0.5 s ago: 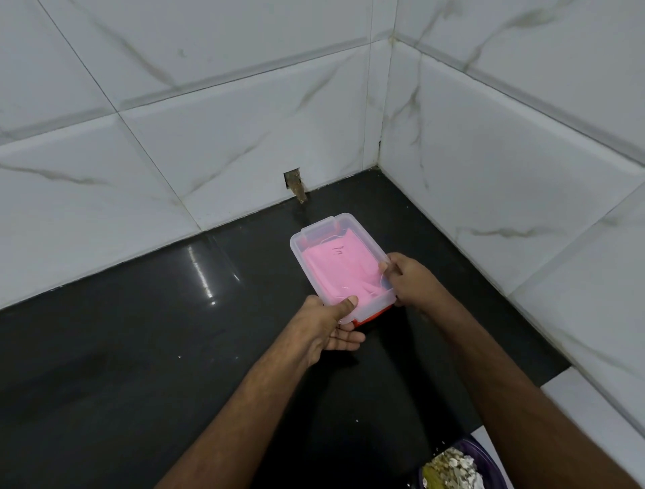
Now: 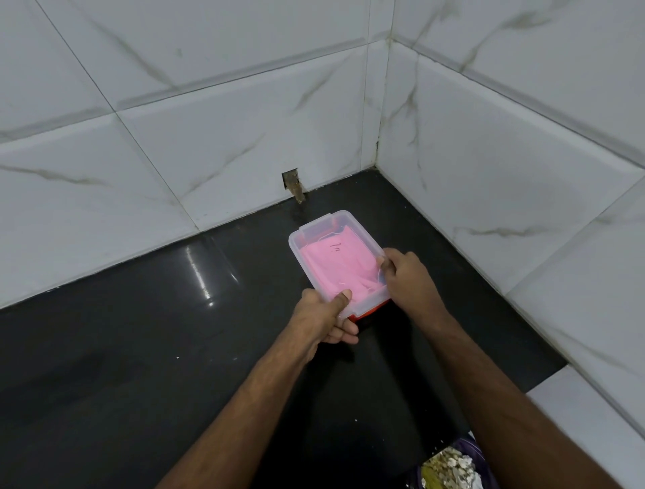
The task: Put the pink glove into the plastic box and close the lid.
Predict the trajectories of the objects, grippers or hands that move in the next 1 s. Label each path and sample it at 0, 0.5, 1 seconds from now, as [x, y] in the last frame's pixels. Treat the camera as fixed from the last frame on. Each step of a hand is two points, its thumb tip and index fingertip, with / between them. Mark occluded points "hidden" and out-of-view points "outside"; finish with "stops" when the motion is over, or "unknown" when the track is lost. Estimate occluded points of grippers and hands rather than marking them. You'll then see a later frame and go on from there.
clear plastic box with pink glove inside: [342, 265] [341, 264] [370, 262]
left hand: [346, 291]/[336, 300] [316, 268]/[303, 262] [349, 273]/[344, 267]
right hand: [381, 256]/[380, 255] [349, 290]/[360, 261] [382, 289]/[390, 263]

